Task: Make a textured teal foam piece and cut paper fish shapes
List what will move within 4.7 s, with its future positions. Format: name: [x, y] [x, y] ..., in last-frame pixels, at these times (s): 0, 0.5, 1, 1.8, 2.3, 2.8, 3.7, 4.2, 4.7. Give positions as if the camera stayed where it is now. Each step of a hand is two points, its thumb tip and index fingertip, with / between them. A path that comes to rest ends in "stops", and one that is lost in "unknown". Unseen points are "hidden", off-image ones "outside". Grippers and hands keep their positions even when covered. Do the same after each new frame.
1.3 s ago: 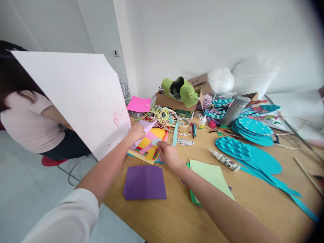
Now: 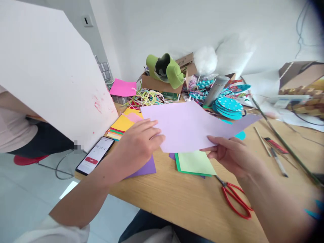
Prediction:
lavender paper sheet: [190, 127] [188, 153] [190, 151] [179, 143] [179, 143] [181, 144] [173, 150] [191, 154] [167, 134]
pale pink paper scrap: [134, 117] [134, 117] [134, 117] [134, 117] [134, 117] [134, 117] [133, 109] [153, 95] [218, 129]
red-handled scissors: [233, 196] hidden hidden [238, 194] [253, 198] stops
left hand: [155, 138]/[163, 139] [161, 154]/[166, 157] [186, 197]/[190, 164] [179, 155]/[181, 157] [176, 153]/[176, 159] [180, 158]/[183, 159] [180, 173]/[178, 167] [177, 171]/[178, 166] [165, 140]/[167, 144]
right hand: [206, 138]/[204, 135] [204, 170]/[203, 165] [208, 171]/[206, 170] [230, 194]/[231, 185] [214, 182]/[209, 171] [205, 168]/[199, 160] [141, 112]/[142, 113] [158, 94]/[159, 97] [237, 119]/[228, 126]

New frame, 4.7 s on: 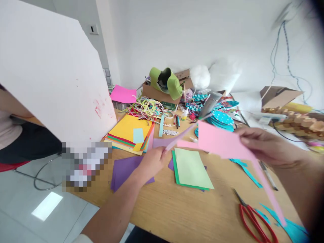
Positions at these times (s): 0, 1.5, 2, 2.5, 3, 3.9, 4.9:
lavender paper sheet: [167, 143] [144, 196] [142, 199] stops
small light blue paper piece: [138, 136] [138, 136] [138, 136] [150, 130] [155, 151] [156, 152] [167, 156]
pale pink paper scrap: [220, 142] [177, 165] stops
yellow paper sheet: [128, 129] [128, 129] [128, 129] [131, 126] [129, 126] [131, 126] [196, 153]
left hand: [167, 150]/[167, 154] [118, 215]/[133, 197] [126, 173]/[130, 159] [140, 145]/[138, 139] [147, 139]/[142, 137] [151, 136]/[149, 131] [182, 167]/[182, 165]
right hand: [239, 135]/[228, 140] [156, 141]/[157, 144] [136, 141]/[143, 130] [150, 134]/[154, 126] [158, 153]/[158, 143] [156, 152]/[157, 147] [222, 138]/[198, 145]

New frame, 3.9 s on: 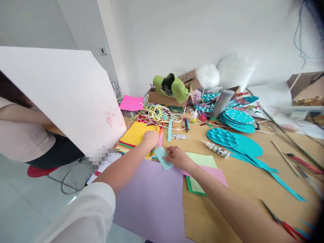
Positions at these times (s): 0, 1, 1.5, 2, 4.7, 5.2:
yellow paper sheet: [139, 133] [207, 158] [217, 187] [203, 162] stops
orange paper sheet: hidden [148, 133] [148, 133] [145, 131] [234, 164] [229, 169]
left hand: [160, 141]/[157, 136] [190, 172]/[190, 170] [204, 210]/[200, 195] [153, 144]/[152, 140] [147, 182]/[151, 178] [145, 173]/[149, 168]
right hand: [165, 158]/[166, 152] [235, 140]/[209, 149] [238, 182]/[231, 168] [243, 177]/[241, 170] [247, 162]/[243, 152] unknown

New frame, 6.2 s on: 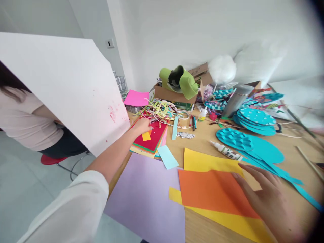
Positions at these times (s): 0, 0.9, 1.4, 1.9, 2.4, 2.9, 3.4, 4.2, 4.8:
lavender paper sheet: [148, 199] [148, 199] [148, 199] [148, 199] [148, 199] [148, 199] [148, 199] [155, 204] [154, 222]
small light blue paper piece: [168, 157] [168, 157] [168, 157] [168, 157] [168, 157] [169, 158] [171, 151] [149, 133] [149, 133]
small red paper piece: [154, 125] [167, 126] [217, 186] [208, 180] [202, 181] stops
left hand: [151, 127]/[149, 125] [163, 129]/[164, 129] [209, 195]/[207, 196] [218, 208]/[202, 190] [152, 148]/[152, 141] [157, 158]/[164, 151] [162, 148]/[165, 147] outside/[157, 205] [113, 205]/[138, 198]
right hand: [236, 174]/[238, 165] [249, 175]/[244, 173] [250, 178]/[245, 174] [215, 192]/[210, 189] [215, 191]/[209, 187] stops

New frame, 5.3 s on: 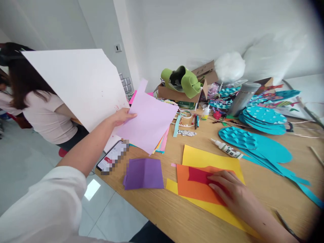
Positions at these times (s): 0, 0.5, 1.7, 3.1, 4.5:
lavender paper sheet: [148, 122] [151, 125] stops
dark purple folded paper: [144, 174] [144, 174] [149, 158] [143, 129] [143, 129]
white glue bottle: [228, 150] [228, 150] [228, 150] [224, 146] [272, 167]
white outlined paper fish template: [183, 133] [183, 133] [183, 133] [183, 133] [191, 138]
left hand: [139, 116]/[138, 116] [146, 119]/[144, 118] [136, 163]/[147, 158] [205, 189]/[202, 187] [206, 193]/[203, 185]
right hand: [211, 184]/[206, 180] [212, 184]/[206, 182] [212, 184]/[207, 180] [228, 148]/[224, 143] [195, 142]/[194, 138]

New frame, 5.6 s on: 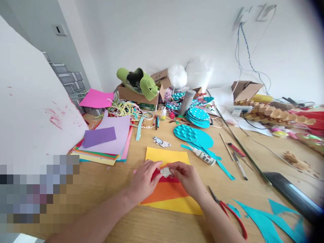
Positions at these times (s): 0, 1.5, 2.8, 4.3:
left hand: [160, 172]/[163, 164] [156, 182]/[168, 180] [153, 180]/[165, 179] [155, 180]/[168, 177]
right hand: [169, 169]/[167, 169] [175, 172]/[168, 170] [180, 172]/[172, 171] [177, 171]/[169, 171]

